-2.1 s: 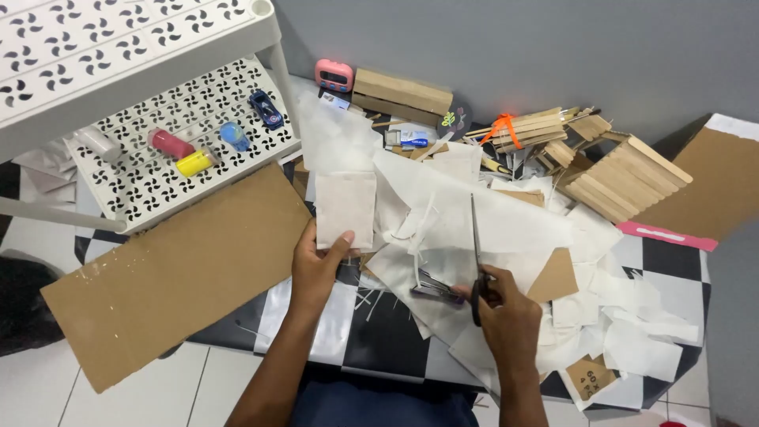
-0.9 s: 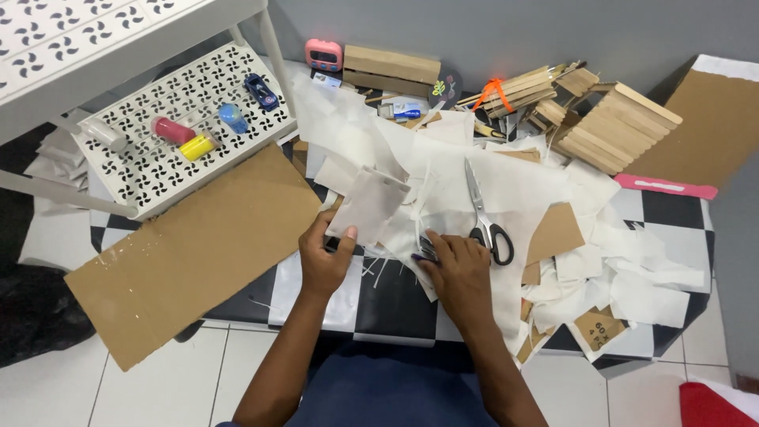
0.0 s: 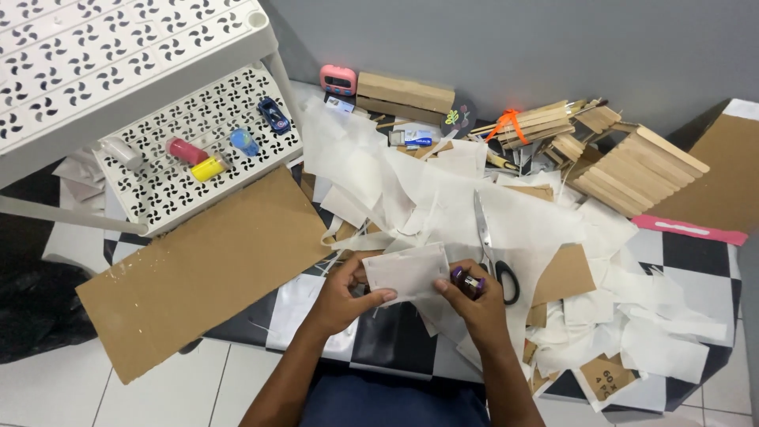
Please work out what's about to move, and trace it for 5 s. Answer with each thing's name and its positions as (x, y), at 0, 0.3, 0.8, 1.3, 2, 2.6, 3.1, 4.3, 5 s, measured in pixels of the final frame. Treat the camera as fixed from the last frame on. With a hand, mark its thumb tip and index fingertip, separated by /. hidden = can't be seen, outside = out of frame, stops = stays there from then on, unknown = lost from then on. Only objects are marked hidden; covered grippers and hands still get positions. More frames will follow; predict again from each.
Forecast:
small cardboard rectangle, white on one side with blue print on the other: (407, 274) (438, 270) (433, 279) (366, 272) (513, 236) (523, 229) (588, 223) (661, 305) (659, 231)
purple stapler: (467, 282) (495, 293) (486, 300) (418, 304) (426, 306) stops
large white fabric sheet: (457, 213) (457, 213) (457, 213) (457, 213) (451, 216) (436, 212) (455, 211) (506, 240) (472, 189)
left hand: (393, 296)/(386, 258) (389, 279)/(392, 257) (403, 290)/(403, 278) (332, 272)/(334, 249) (419, 248)/(439, 234) (384, 238)/(393, 229) (366, 243)/(374, 226) (340, 193)/(417, 170) (388, 180)/(389, 167)
right hand: (438, 282)/(448, 284) (467, 286)/(476, 290) (457, 296)/(467, 297) (398, 317)/(422, 274) (521, 245)/(532, 251) (527, 240)/(540, 238) (591, 235)/(609, 248) (670, 316)/(665, 282) (666, 243)/(675, 233)

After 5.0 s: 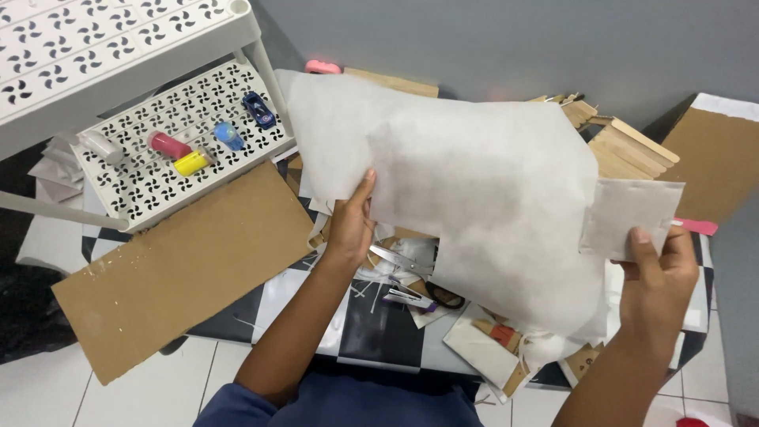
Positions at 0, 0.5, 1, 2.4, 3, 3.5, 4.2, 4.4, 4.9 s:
small cardboard rectangle, white on one side with blue print on the other: (633, 219) (608, 265) (603, 279) (458, 273) (457, 276) (467, 276) (447, 277) stops
large white fabric sheet: (457, 184) (449, 185) (452, 191) (441, 183) (441, 184) (438, 184) stops
left hand: (374, 173)/(375, 162) (417, 237)/(416, 229) (453, 261)/(456, 235) (427, 278)/(427, 238) (425, 272)/(430, 247) (425, 272)/(426, 248) (423, 272)/(425, 246) (420, 273)/(423, 247) (412, 272)/(421, 247)
right hand: (640, 231)/(648, 222) (623, 271)/(623, 263) (621, 293)/(621, 292) (468, 287)/(486, 258) (468, 290)/(482, 263) (477, 289)/(498, 261) (435, 316)/(436, 276) stops

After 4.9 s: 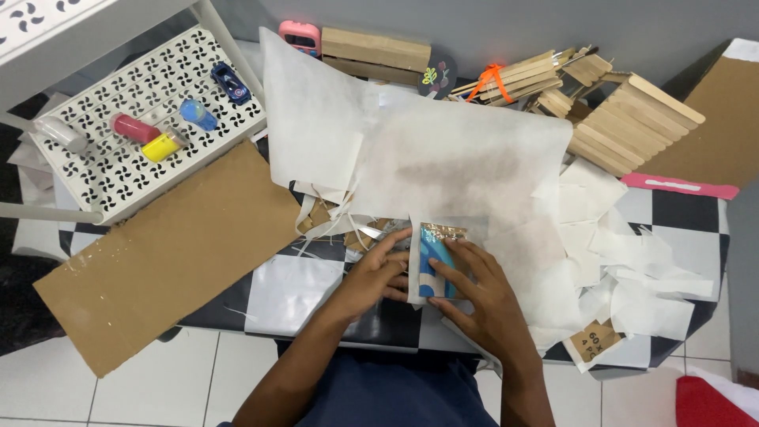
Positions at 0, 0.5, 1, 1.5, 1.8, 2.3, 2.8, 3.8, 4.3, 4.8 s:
small cardboard rectangle, white on one side with blue print on the other: (442, 261) (439, 259) (433, 256) (431, 254) (429, 255) (426, 256) (420, 253) (418, 256) stops
large white fabric sheet: (427, 161) (427, 162) (424, 162) (420, 160) (420, 161) (418, 161) (415, 159) stops
left hand: (406, 256)/(416, 229) (415, 254)/(428, 239) (420, 266)/(425, 240) (415, 255)/(428, 229) (416, 254)/(412, 212) (419, 248)/(420, 214) (416, 250)/(407, 202) (408, 259)/(403, 210) (407, 263)/(405, 212) (412, 267)/(408, 211)
right hand: (432, 300)/(430, 260) (429, 299)/(428, 259) (432, 295)/(438, 250) (422, 294)/(433, 251) (420, 296)/(431, 251) (420, 300)/(428, 253) (508, 250)/(558, 221) (492, 243)/(526, 210) (409, 299)/(416, 244) (410, 300)/(416, 244)

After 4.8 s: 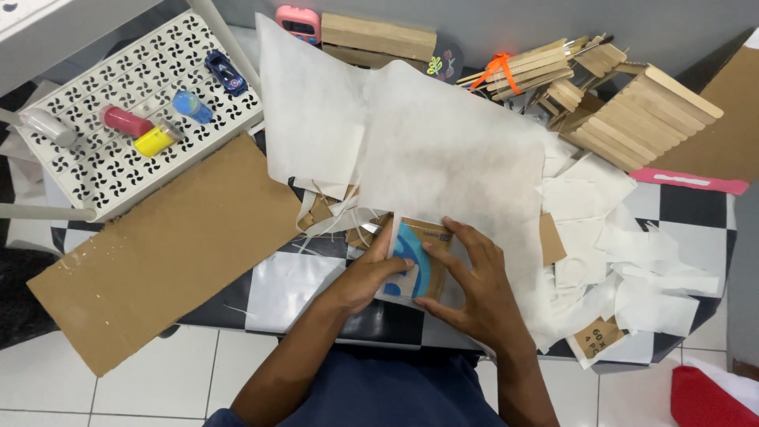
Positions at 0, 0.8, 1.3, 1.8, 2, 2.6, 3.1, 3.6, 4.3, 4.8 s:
small cardboard rectangle, white on one side with blue print on the other: (420, 260) (417, 257) (414, 257) (412, 257) (413, 245) (410, 232) (404, 201) (410, 203) (425, 195) (424, 211)
black-handled scissors: (369, 228) (369, 228) (369, 228) (369, 228) (369, 228) (369, 228) (369, 228) (445, 282) (487, 322) (477, 312)
large white fabric sheet: (415, 157) (414, 156) (413, 156) (412, 156) (408, 151) (404, 143) (401, 127) (400, 128) (402, 124) (404, 134)
left hand: (416, 267)/(412, 208) (415, 262)/(410, 207) (410, 262)/(403, 208) (405, 259)/(397, 206) (405, 250)/(393, 198) (406, 230)/(400, 182) (396, 201)/(392, 155) (402, 198)/(396, 157) (421, 195)/(407, 148) (419, 212)/(394, 162)
right hand: (414, 300)/(421, 244) (413, 296)/(416, 241) (499, 246)/(525, 217) (507, 243)/(541, 211) (502, 247)/(522, 225) (435, 302)/(436, 301) (432, 292)/(445, 261) (438, 277)/(451, 268) (495, 370)/(468, 327) (475, 352)/(459, 308)

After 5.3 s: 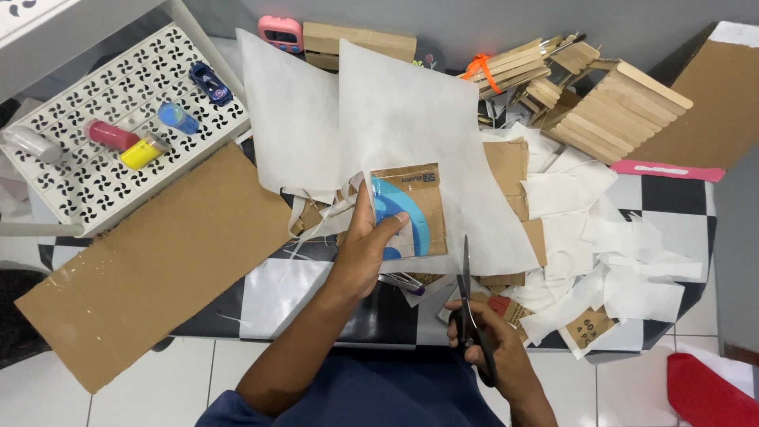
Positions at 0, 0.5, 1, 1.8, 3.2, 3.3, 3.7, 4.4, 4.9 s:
small cardboard rectangle, white on one side with blue print on the other: (408, 211) (408, 212) (407, 212) (406, 214) (410, 225) (408, 225) (412, 233) (412, 242) (415, 252)
large white fabric sheet: (385, 136) (385, 137) (386, 137) (385, 138) (388, 142) (387, 142) (390, 148) (393, 152) (395, 158)
left hand: (403, 213)/(376, 167) (403, 214)/(384, 168) (403, 215)/(385, 168) (401, 217)/(390, 173) (404, 228)/(383, 179) (403, 228)/(384, 180) (405, 234)/(396, 192) (406, 244)/(394, 198) (408, 252)/(403, 212)

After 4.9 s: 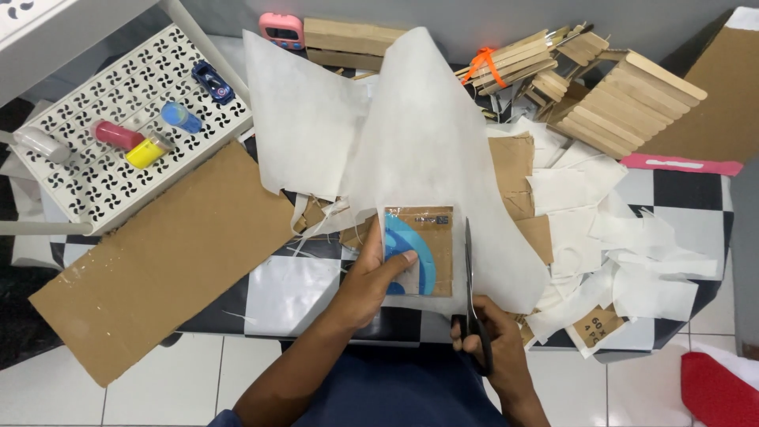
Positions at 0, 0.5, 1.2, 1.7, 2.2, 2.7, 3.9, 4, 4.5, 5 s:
small cardboard rectangle, white on one side with blue print on the other: (419, 251) (421, 263) (424, 271) (425, 270) (422, 271) (422, 273) (396, 290) (393, 291) (386, 302) (386, 303)
black-handled scissors: (470, 294) (472, 290) (475, 287) (476, 286) (473, 287) (471, 287) (510, 315) (514, 320) (488, 296) (483, 284)
large white fabric sheet: (398, 157) (399, 163) (400, 168) (402, 169) (401, 170) (401, 171) (392, 177) (387, 178) (380, 183) (384, 185)
left hand: (412, 252)/(407, 212) (415, 262)/(404, 214) (416, 270)/(414, 227) (417, 272)/(415, 234) (415, 272)/(414, 234) (416, 273)/(415, 234) (387, 288)/(394, 263) (380, 288)/(382, 238) (373, 301)/(381, 255) (371, 303)/(377, 257)
right hand: (467, 340)/(454, 306) (467, 334)/(452, 302) (470, 335)/(455, 297) (469, 331)/(456, 300) (466, 333)/(454, 295) (454, 331)/(453, 295) (561, 362)/(497, 336) (574, 360)/(509, 343) (550, 329)/(472, 318) (528, 327)/(465, 294)

